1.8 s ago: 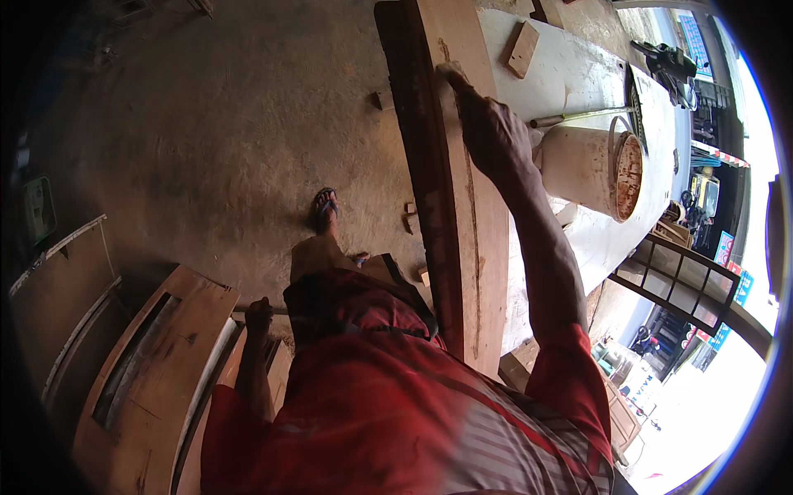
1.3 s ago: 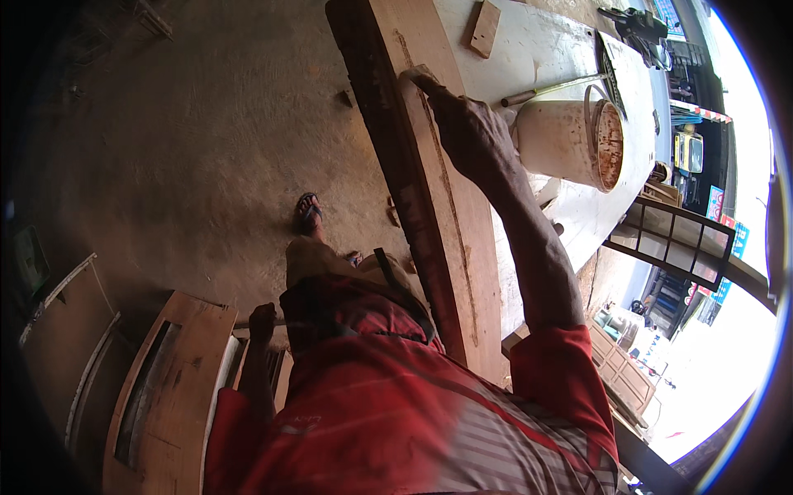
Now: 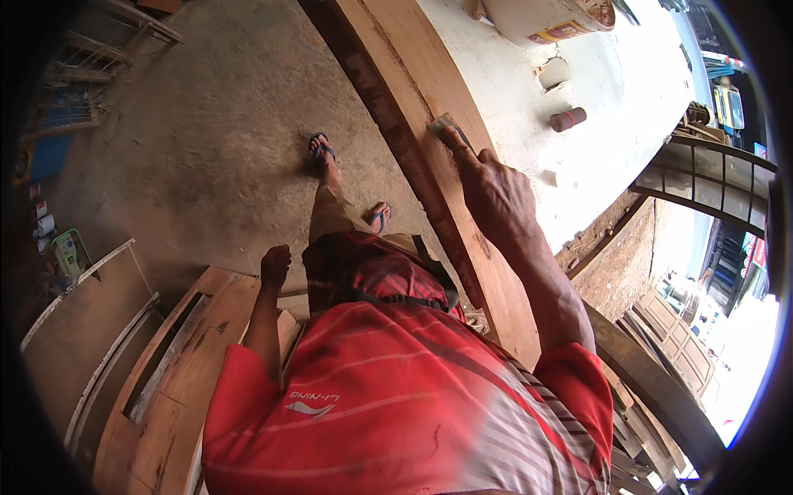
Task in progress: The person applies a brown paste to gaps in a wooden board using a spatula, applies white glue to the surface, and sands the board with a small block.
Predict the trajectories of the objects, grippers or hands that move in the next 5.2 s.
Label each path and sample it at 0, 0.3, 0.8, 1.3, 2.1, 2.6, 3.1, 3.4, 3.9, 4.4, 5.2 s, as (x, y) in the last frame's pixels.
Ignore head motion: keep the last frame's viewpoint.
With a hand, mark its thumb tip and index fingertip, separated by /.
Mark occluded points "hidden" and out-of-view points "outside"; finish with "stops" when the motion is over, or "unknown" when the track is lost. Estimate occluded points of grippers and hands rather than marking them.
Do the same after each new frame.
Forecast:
small metal putty spatula: (451, 135) (379, 15) outside outside outside outside outside outside outside outside outside
left hand: (288, 248)/(290, 250) (286, 233)/(286, 236) (270, 260)/(276, 266) (275, 217)/(274, 217) (266, 60)/(263, 64) outside outside outside outside outside outside
right hand: (468, 167)/(445, 125) (400, 36)/(374, 10) outside outside outside outside outside outside outside outside outside

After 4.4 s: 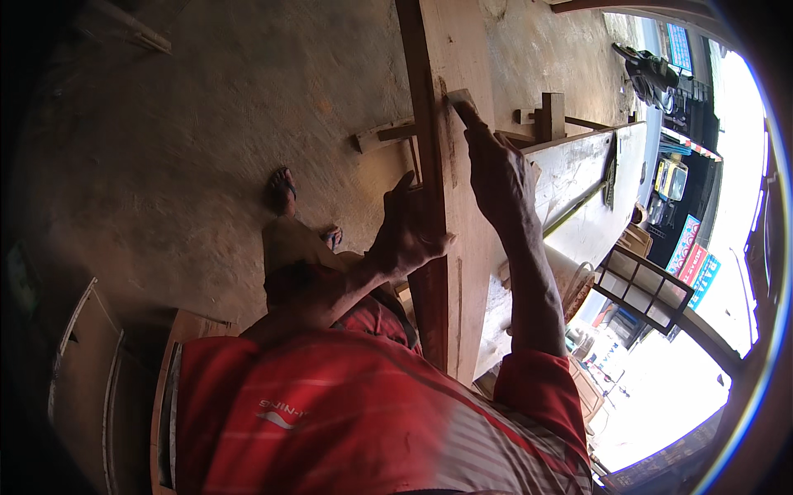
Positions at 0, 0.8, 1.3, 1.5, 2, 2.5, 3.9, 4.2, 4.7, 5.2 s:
small metal putty spatula: (467, 111) (460, 114) (466, 136) (459, 103) (488, 116) (470, 91) (480, 108) (492, 108) (465, 81) (488, 128)
right hand: (473, 144)/(466, 105) (469, 146)/(457, 105) (469, 154)/(459, 118) (474, 133)/(460, 99) (491, 142)/(483, 104) (477, 124)/(468, 95) (487, 130)/(476, 99) (499, 136)/(489, 108) (475, 112)/(465, 85) (491, 156)/(483, 119)

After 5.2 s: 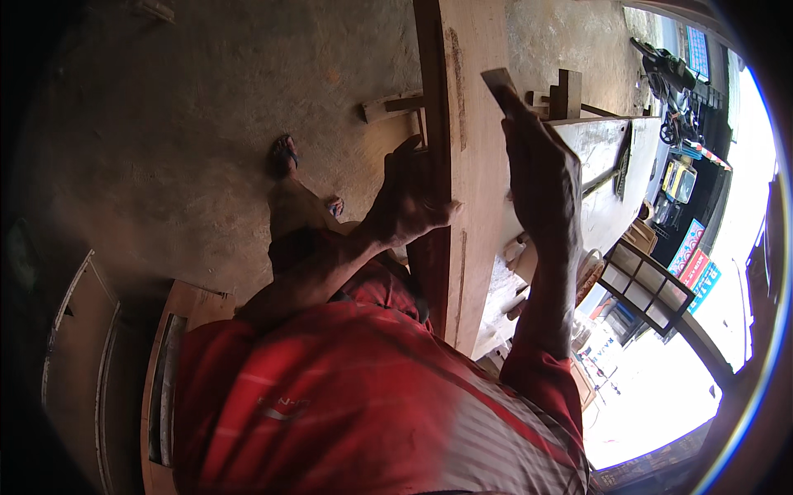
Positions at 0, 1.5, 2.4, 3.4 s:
small metal putty spatula: (506, 93) (310, 367) (436, 374) (460, 217)
left hand: (451, 202)/(451, 174) (439, 191)/(480, 159) (352, 348)/(375, 327) (397, 117)/(453, 74)
right hand: (508, 124)/(501, 83) (308, 371)/(309, 358) (424, 378)/(439, 373) (439, 240)/(468, 224)

